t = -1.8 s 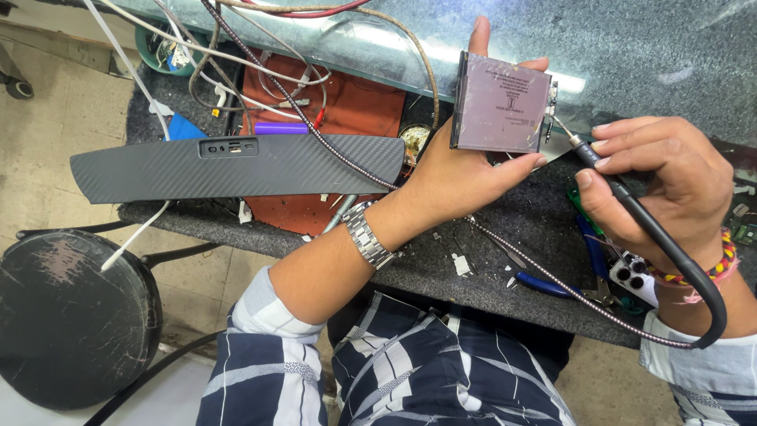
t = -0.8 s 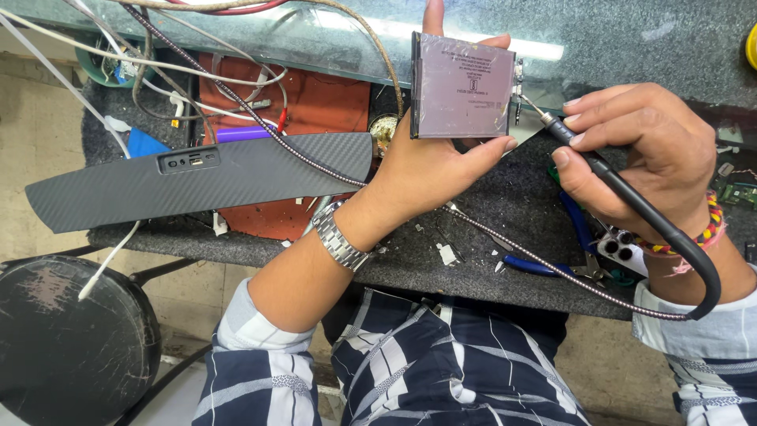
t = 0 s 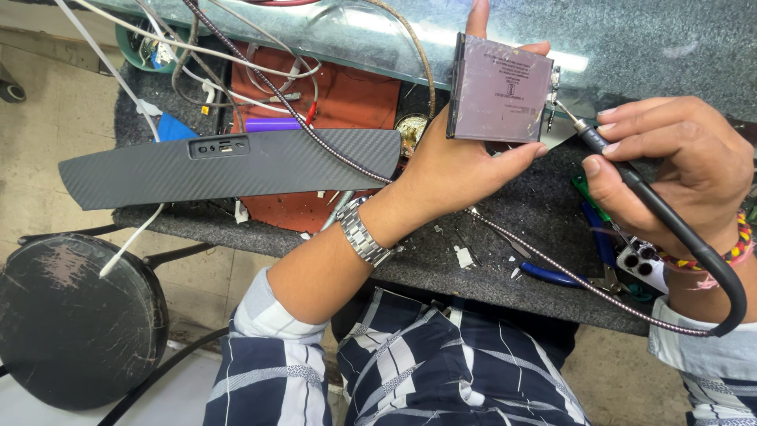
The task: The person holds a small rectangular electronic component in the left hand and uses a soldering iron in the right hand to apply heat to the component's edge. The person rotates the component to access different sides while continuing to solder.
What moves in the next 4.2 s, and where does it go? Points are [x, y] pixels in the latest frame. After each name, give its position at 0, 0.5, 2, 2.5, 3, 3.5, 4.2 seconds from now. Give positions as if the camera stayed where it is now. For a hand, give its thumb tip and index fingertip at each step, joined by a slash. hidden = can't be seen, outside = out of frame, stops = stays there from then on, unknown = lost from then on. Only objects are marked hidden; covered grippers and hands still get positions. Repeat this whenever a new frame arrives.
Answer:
left hand: [544, 149]/[502, 23] [545, 148]/[521, 36] [541, 166]/[504, 28] [543, 165]/[502, 31] [542, 166]/[501, 31] [540, 166]/[492, 29] [537, 163]/[493, 30]
right hand: [591, 161]/[618, 148] [588, 159]/[617, 149] [591, 171]/[622, 165] stops

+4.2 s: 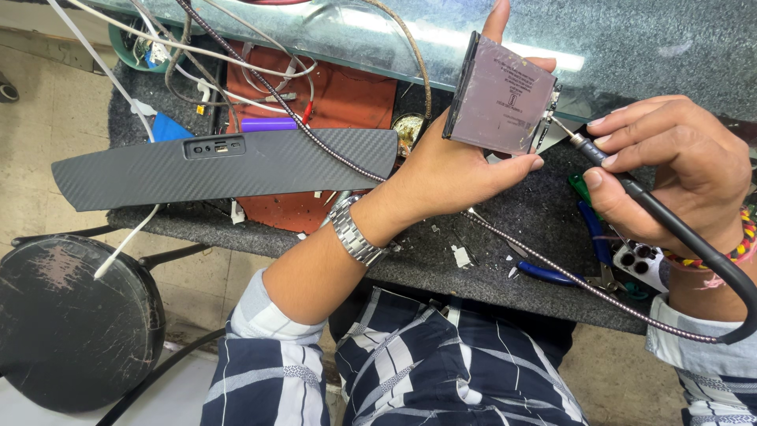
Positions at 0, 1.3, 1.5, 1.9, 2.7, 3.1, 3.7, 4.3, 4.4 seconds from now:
black corded soldering iron: [634, 189] [644, 190] [644, 190] [642, 188] [640, 190] [642, 183] [639, 182] [641, 176] [641, 175]
left hand: [535, 161]/[490, 25] [536, 156]/[504, 20] [534, 155]/[507, 19] [537, 153]/[509, 17] [537, 158]/[506, 24] [545, 159]/[503, 10] [545, 153]/[494, 3] [548, 147]/outside [549, 146]/outside
right hand: [586, 170]/[619, 164] [593, 168]/[622, 162] [592, 167]/[626, 161] [591, 168]/[624, 158] [589, 171]/[622, 162] [592, 164]/[622, 154] [591, 161]/[621, 151] stops

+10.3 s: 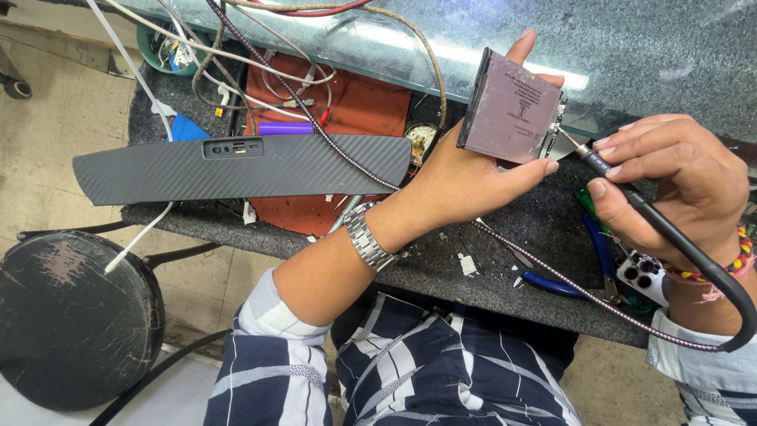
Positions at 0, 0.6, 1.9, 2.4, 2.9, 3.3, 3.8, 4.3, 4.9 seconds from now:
left hand: [548, 168]/[517, 44] [548, 168]/[517, 44] [548, 168]/[518, 43] [548, 167]/[520, 45] [548, 169]/[521, 46] [546, 170]/[518, 46] [550, 170]/[524, 41] [558, 170]/[524, 18] [558, 167]/[519, 22]

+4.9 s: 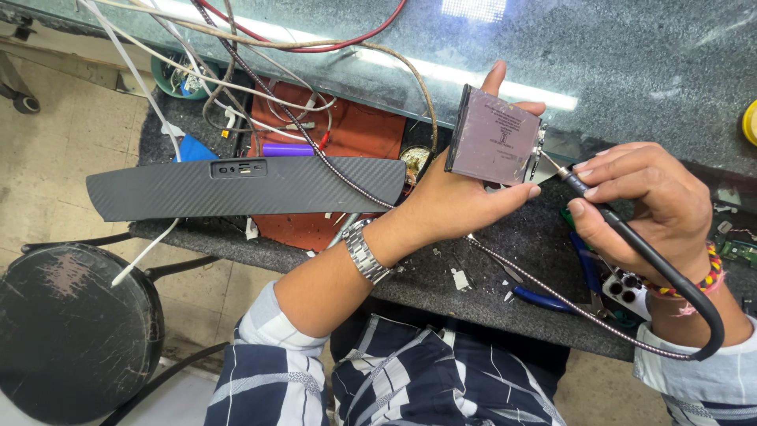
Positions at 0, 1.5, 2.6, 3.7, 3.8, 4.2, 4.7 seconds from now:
flat mauve phone battery: [494, 137] [488, 144] [452, 135] [460, 131] stops
black corded soldering iron: [612, 219] [603, 222] hidden [592, 204] [591, 203] [576, 207] [576, 209]
left hand: [532, 192]/[492, 65] [522, 188]/[485, 87] [492, 176]/[446, 72] [502, 174]/[439, 67] [501, 172]/[440, 67] [501, 171]/[441, 73] [491, 163]/[439, 73]
right hand: [571, 204]/[596, 192] [566, 208]/[590, 201] [694, 400]/[675, 361] [552, 188]/[566, 178] [548, 188]/[568, 181] [541, 191]/[561, 186] [539, 192]/[563, 187]

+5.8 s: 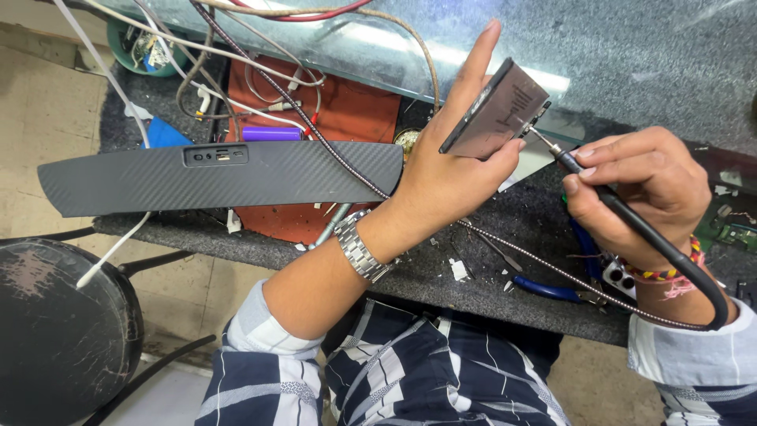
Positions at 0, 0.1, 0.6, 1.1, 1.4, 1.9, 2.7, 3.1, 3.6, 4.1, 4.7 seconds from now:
black corded soldering iron: [609, 199] [610, 199] [618, 206] [617, 209] [618, 209] [612, 208] [612, 208] [627, 203] [644, 191] [636, 190] [635, 192]
left hand: [516, 144]/[485, 33] [518, 148]/[492, 37] [533, 160]/[525, 57] [526, 161]/[519, 71] [531, 161]/[522, 69] [533, 159]/[526, 64] [532, 161]/[516, 61] [534, 163]/[513, 69] [538, 158]/[529, 92] [538, 158]/[534, 98] [539, 157]/[535, 98]
right hand: [566, 176]/[591, 172] [567, 178]/[592, 174] [577, 188]/[603, 182] [575, 190]/[601, 187] [575, 193]/[600, 187] [569, 195]/[595, 187] [569, 192]/[596, 187] [591, 183]/[614, 174] [602, 173]/[621, 165] [593, 167]/[612, 162] [593, 168]/[613, 163]

